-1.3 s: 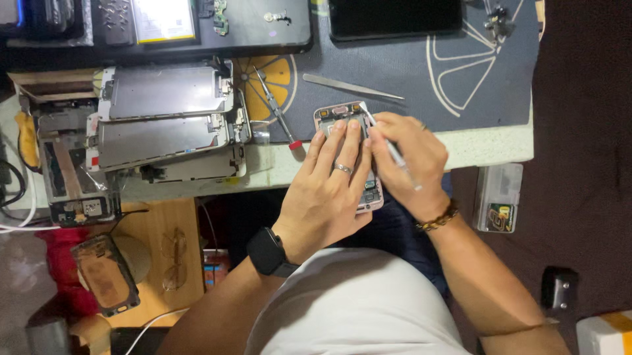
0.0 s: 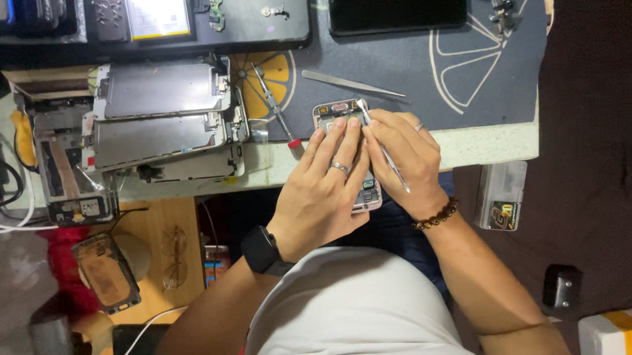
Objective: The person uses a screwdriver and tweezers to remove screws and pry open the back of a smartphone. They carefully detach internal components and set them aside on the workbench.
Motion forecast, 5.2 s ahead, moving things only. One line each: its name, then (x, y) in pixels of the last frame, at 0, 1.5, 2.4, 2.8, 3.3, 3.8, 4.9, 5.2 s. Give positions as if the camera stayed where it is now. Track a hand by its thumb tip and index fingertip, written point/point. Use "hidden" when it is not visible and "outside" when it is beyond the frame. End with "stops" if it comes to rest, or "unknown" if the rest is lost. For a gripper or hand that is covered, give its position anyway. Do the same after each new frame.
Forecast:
silver metal pry tool: (384, 147) (411, 129) (417, 134) (413, 136) (415, 138) (397, 138) stops
left hand: (366, 206)/(365, 136) (379, 201)/(360, 134) (352, 111)/(361, 109) (344, 107)/(346, 102) (326, 111)/(324, 107) (326, 105)/(321, 103) (310, 115)/(312, 114) (306, 112)/(304, 115)
right hand: (369, 131)/(374, 124) (389, 120)/(396, 117) (392, 120)/(400, 120) (389, 122)/(397, 122) (390, 121)/(398, 122) (375, 124)/(381, 120) (374, 127)/(380, 124) (374, 127)/(381, 126)

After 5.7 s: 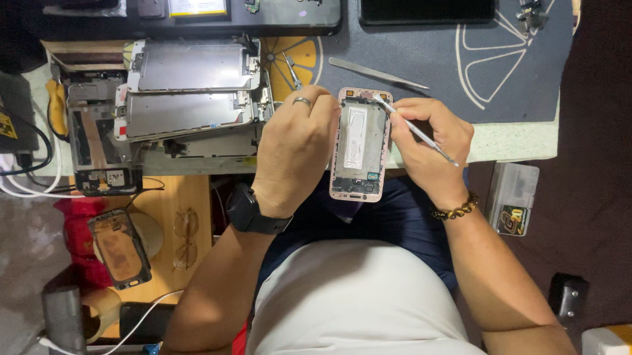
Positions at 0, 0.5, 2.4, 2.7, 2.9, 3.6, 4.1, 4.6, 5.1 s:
opened pink smartphone: (361, 144) (363, 145) (367, 157) (358, 151) (361, 140) (350, 140) (347, 135) (339, 134) (345, 137)
silver metal pry tool: (416, 130) (428, 132) (441, 137) (439, 140) (422, 127) (392, 129) (386, 128) (382, 134) (408, 96)
left hand: (333, 111)/(331, 109) (396, 83)/(392, 72) unknown
right hand: (394, 115)/(400, 112) (395, 116)/(405, 112) (393, 127)/(404, 124) (396, 127)/(401, 115) (393, 117)/(401, 113) (382, 118)/(387, 114) (375, 119)/(381, 113) (361, 122)/(365, 118) (378, 90)/(395, 81)

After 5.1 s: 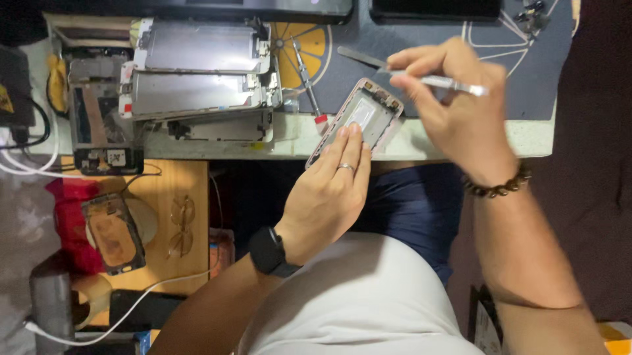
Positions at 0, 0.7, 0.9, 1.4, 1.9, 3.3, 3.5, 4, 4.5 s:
silver metal pry tool: (437, 82) (379, 53) (406, 58) stops
red-capped precision screwdriver: (309, 84) (309, 84) (309, 84) (389, 49) (426, 56) (389, 51) (377, 65) stops
left hand: (353, 177)/(359, 141) (358, 175)/(361, 141) (360, 175)/(364, 142) (354, 170)/(359, 139) (372, 146)/(373, 110) (374, 146)/(377, 112) stops
right hand: (393, 80)/(411, 72) (382, 68)/(392, 70) (344, 88)/(336, 81) (378, 61)/(378, 43) (417, 66)/(447, 22) (380, 52)/(393, 47) (372, 51)/(381, 47) stops

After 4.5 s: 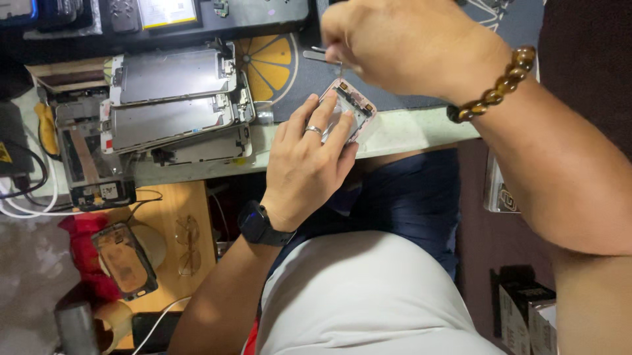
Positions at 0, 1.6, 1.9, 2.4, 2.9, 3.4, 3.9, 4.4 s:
red-capped precision screwdriver: (341, 65) (403, 80) (395, 88) (393, 98) (392, 96) (402, 71) (393, 72) (366, 73)
left hand: (351, 144)/(349, 112) (338, 93)/(337, 86) (336, 90)/(334, 87) unknown
right hand: (334, 56)/(344, 45) (395, 80)/(409, 80) (399, 86)/(409, 85) (397, 96)/(408, 94) (395, 96)/(407, 94) (396, 73)/(415, 63) (385, 75)/(396, 72) (365, 75)/(398, 62)

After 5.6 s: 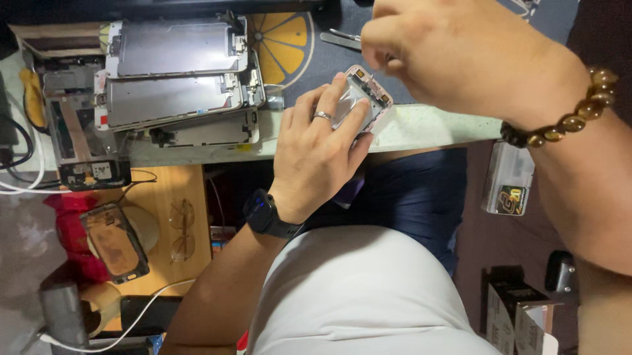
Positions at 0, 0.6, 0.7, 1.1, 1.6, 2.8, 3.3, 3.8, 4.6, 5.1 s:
opened pink smartphone: (348, 114) (345, 116) (345, 117) (345, 117) (348, 125) (343, 124) (352, 118) (360, 120) stops
red-capped precision screwdriver: (381, 66) (375, 68) (375, 64) (399, 58) (427, 78) (407, 98) (450, 76) (437, 70) (393, 71) (389, 70)
left hand: (365, 136)/(363, 101) (365, 136)/(363, 102) (364, 136)/(362, 102) (364, 138)/(362, 102) (353, 105)/(355, 88) unknown
right hand: (378, 77)/(386, 58) (378, 60)/(392, 48) (380, 66)/(380, 56) (386, 65)/(391, 50) (428, 81)/(432, 73) (401, 96)/(411, 89) (441, 70)/(457, 67) (426, 72)/(438, 63) (388, 75)/(431, 49) (382, 73)/(424, 56)

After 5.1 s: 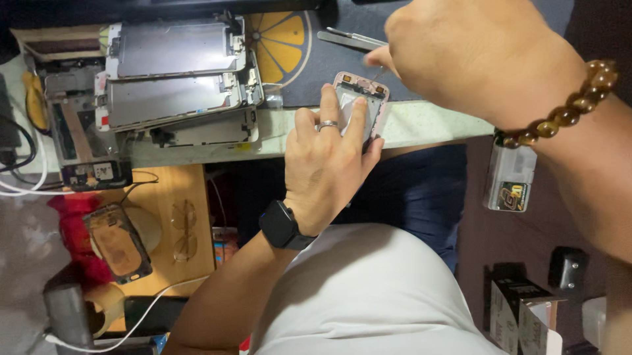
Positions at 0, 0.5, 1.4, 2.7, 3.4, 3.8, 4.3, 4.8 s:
opened pink smartphone: (354, 123) (352, 124) (355, 124) (381, 129) (382, 128) (384, 128) (376, 131) (380, 127)
red-capped precision screwdriver: (383, 69) (383, 66) (385, 66) (392, 65) (414, 88) (430, 83) (410, 94) (413, 87)
left hand: (372, 141)/(358, 99) (372, 142)/(359, 99) (372, 141)/(358, 98) (363, 129)/(355, 101) (344, 94)/(343, 76) (341, 97)/(343, 88) unknown
right hand: (376, 72)/(418, 54) (379, 74)/(391, 61) (376, 78)/(375, 60) (385, 80)/(396, 60) (410, 91)/(425, 87) (423, 75)/(430, 70) (406, 90)/(417, 85) (414, 86)/(425, 81)

